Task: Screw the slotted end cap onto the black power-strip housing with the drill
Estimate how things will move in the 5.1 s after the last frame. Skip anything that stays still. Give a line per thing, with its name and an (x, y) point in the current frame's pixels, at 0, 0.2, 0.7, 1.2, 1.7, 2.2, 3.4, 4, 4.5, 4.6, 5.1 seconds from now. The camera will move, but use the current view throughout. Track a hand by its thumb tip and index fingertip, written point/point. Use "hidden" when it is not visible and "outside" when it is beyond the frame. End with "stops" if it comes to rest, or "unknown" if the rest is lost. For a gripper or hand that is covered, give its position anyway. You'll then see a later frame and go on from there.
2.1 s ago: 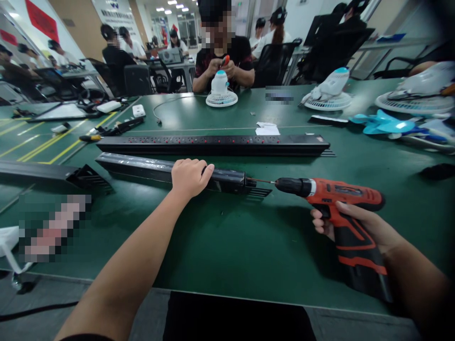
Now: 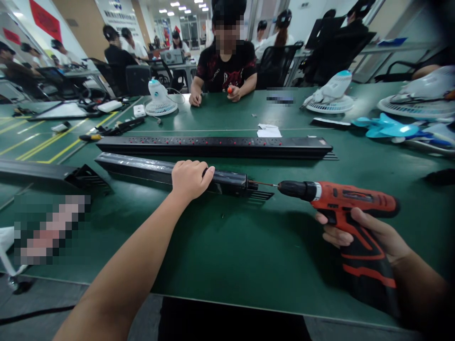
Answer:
right hand: (352, 211)/(324, 216) (354, 212)/(325, 214) (361, 201)/(329, 208) (376, 199)/(321, 195) (355, 209)/(328, 217) (343, 215)/(329, 219) (342, 214)/(329, 218) (343, 213)/(330, 218) (340, 212)/(329, 219) (339, 211)/(328, 219) (344, 208)/(328, 219)

